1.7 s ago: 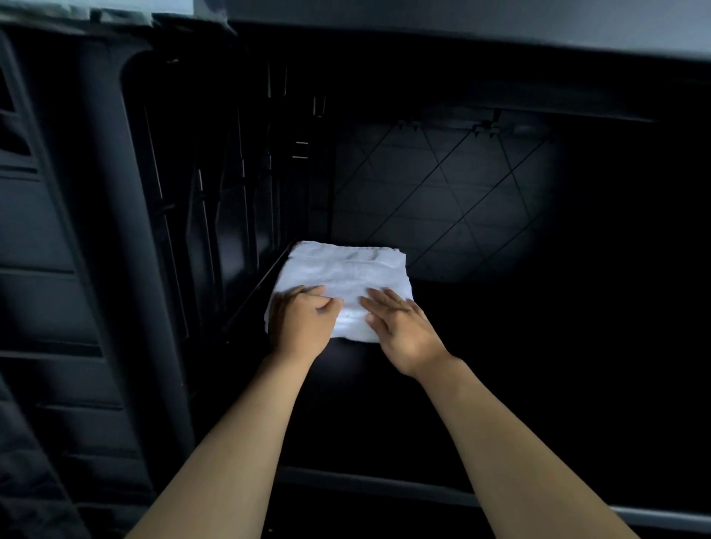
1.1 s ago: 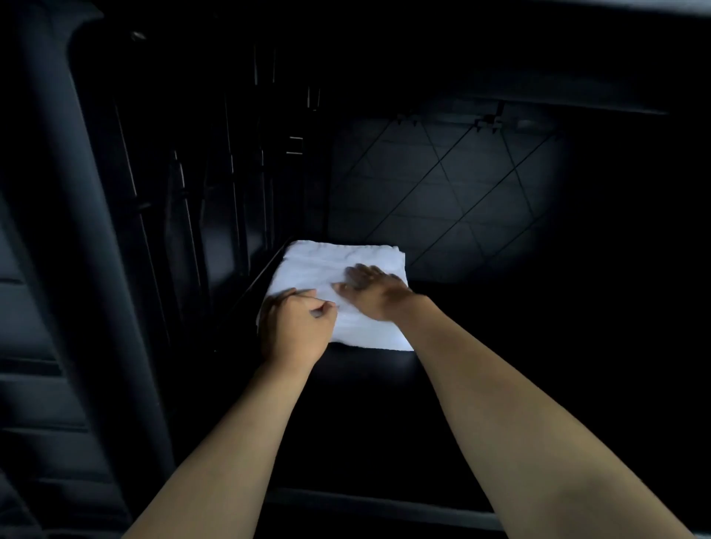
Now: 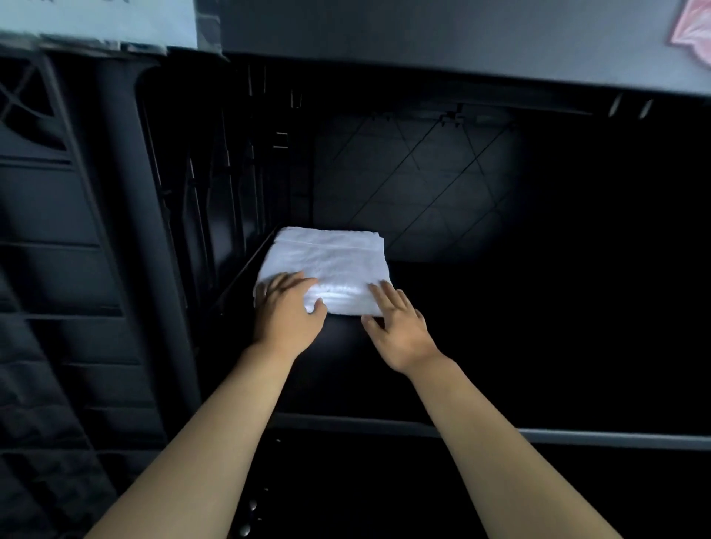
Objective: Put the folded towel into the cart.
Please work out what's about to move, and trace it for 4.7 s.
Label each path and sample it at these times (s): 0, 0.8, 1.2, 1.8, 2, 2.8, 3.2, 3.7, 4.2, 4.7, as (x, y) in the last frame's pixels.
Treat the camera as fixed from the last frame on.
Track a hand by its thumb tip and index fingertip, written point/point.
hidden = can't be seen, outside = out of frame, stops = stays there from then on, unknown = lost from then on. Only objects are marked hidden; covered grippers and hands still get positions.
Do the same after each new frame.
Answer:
left hand: (319, 303)/(316, 284) (328, 340)/(319, 310) (331, 343)/(320, 313) (329, 341)/(318, 309) (326, 342)/(322, 314) (362, 434)/(343, 347) (404, 224)/(365, 162) unknown
right hand: (365, 316)/(373, 282) (392, 347)/(406, 305) (389, 350)/(406, 306) (388, 352)/(409, 313) (391, 353)/(414, 318) (511, 464)/(506, 378) (678, 335)/(594, 236) unknown

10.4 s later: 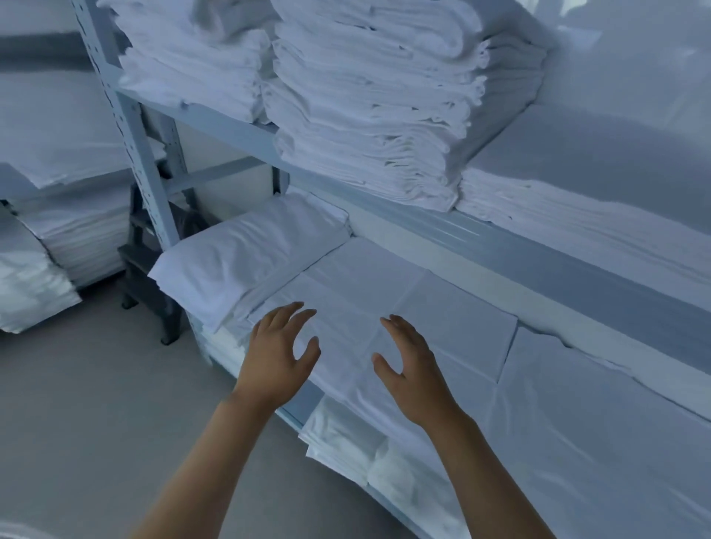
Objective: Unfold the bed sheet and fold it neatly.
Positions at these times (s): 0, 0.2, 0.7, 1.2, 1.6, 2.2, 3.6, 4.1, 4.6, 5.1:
white bed sheet: (383, 317) (383, 317) (383, 317) (383, 317) (383, 317) (383, 317) (383, 317) (411, 345) (391, 340) (394, 344)
left hand: (314, 337)/(311, 313) (283, 332)/(282, 309) (271, 293)/(270, 275) (270, 286)/(275, 275) (271, 318)/(279, 308) (274, 317)/(274, 302) (311, 304)/(317, 291) (349, 324)/(369, 300) (295, 291)/(295, 289) (292, 323)/(307, 302)
right hand: (373, 352)/(380, 316) (340, 336)/(345, 303) (315, 288)/(321, 263) (319, 297)/(330, 282) (314, 324)/(331, 313) (319, 351)/(334, 337) (327, 362)/(335, 339) (366, 355)/(370, 345) (344, 379)/(367, 350) (311, 292)/(328, 299)

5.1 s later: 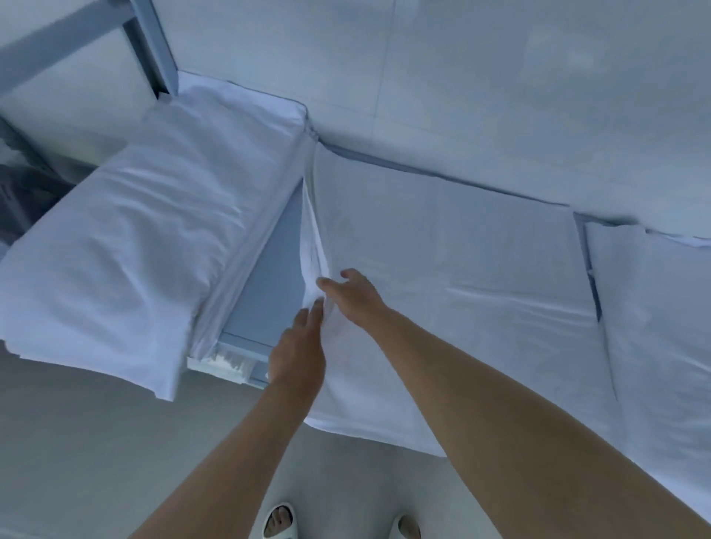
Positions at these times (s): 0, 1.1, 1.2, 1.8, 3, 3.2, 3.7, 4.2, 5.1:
white bed sheet: (444, 300) (465, 306) (481, 301) (501, 321) (485, 323) (485, 323) (485, 339) (483, 350) (482, 352)
left hand: (306, 343)/(316, 298) (452, 336)/(463, 276) (503, 355)/(520, 292) (579, 403)/(571, 370) (579, 504)/(583, 468) (601, 490)/(606, 462) (478, 378)/(468, 347) (482, 350)/(470, 307) (473, 354)/(464, 312)
right hand: (316, 279)/(342, 275) (462, 213)/(455, 190) (510, 222)/(506, 198) (567, 349)/(583, 317) (516, 339)/(526, 300) (516, 338)/(524, 300) (518, 369)/(526, 331) (505, 365)/(504, 329) (526, 315)/(523, 285)

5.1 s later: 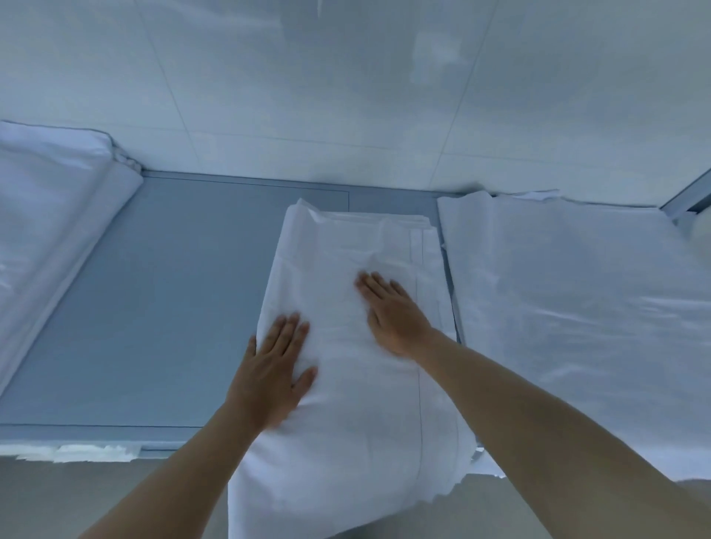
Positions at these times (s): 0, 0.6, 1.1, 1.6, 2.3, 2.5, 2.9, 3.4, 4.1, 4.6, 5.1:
white bed sheet: (355, 356) (355, 349) (350, 369) (344, 380) (341, 376) (343, 384) (327, 436) outside outside (314, 358) (311, 345)
left hand: (312, 366)/(302, 321) (313, 369)/(304, 322) (304, 411)/(299, 366) (309, 439)/(305, 378) (281, 470)/(296, 398) (253, 461)/(292, 415) (273, 479)/(260, 455) outside/(141, 536) (170, 509)/(158, 485) (225, 277)/(248, 235) (271, 390)/(270, 349)
right hand: (373, 307)/(366, 275) (383, 283)/(380, 257) (382, 401)/(386, 351) (381, 433)/(381, 378) (374, 462)/(375, 387) (386, 470)/(376, 403) (394, 474)/(385, 444) outside (346, 511)/(334, 487) (375, 289)/(363, 240) (346, 365)/(345, 324)

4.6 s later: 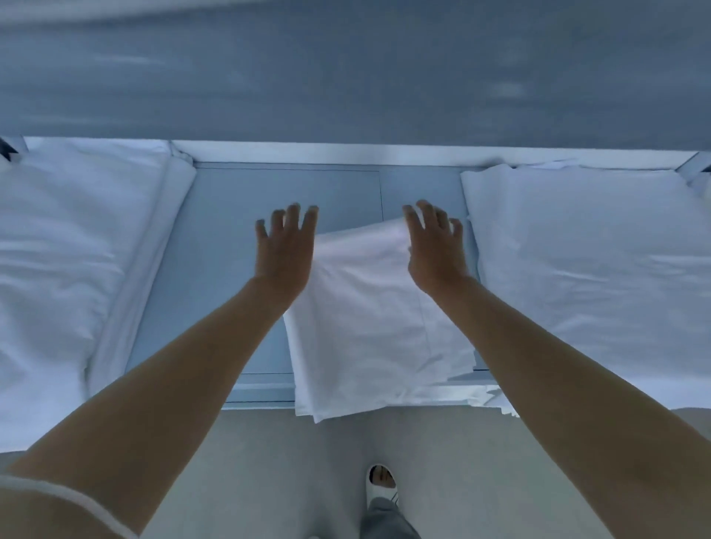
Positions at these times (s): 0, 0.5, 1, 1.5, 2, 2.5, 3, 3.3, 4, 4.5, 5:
white bed sheet: (372, 317) (364, 308) (368, 297) (365, 285) (369, 288) (368, 285) (367, 285) (363, 284) (290, 260) (280, 279) (280, 279)
left hand: (299, 255)/(313, 221) (337, 343)/(330, 312) (304, 345)/(325, 312) (351, 381)/(356, 351) (342, 374)/(348, 334) (307, 353)/(341, 326) (355, 361)/(350, 319) (353, 357)/(347, 318) (265, 328)/(261, 296) (294, 334)/(288, 298) (427, 345)/(426, 306)
right hand: (418, 260)/(406, 219) (393, 323)/(389, 289) (354, 345)/(355, 312) (404, 315)/(384, 287) (384, 360)/(380, 327) (419, 350)/(393, 328) (370, 357)/(376, 319) (367, 353)/(371, 317) (289, 323)/(284, 295) (341, 357)/(340, 319) (525, 393)/(538, 358)

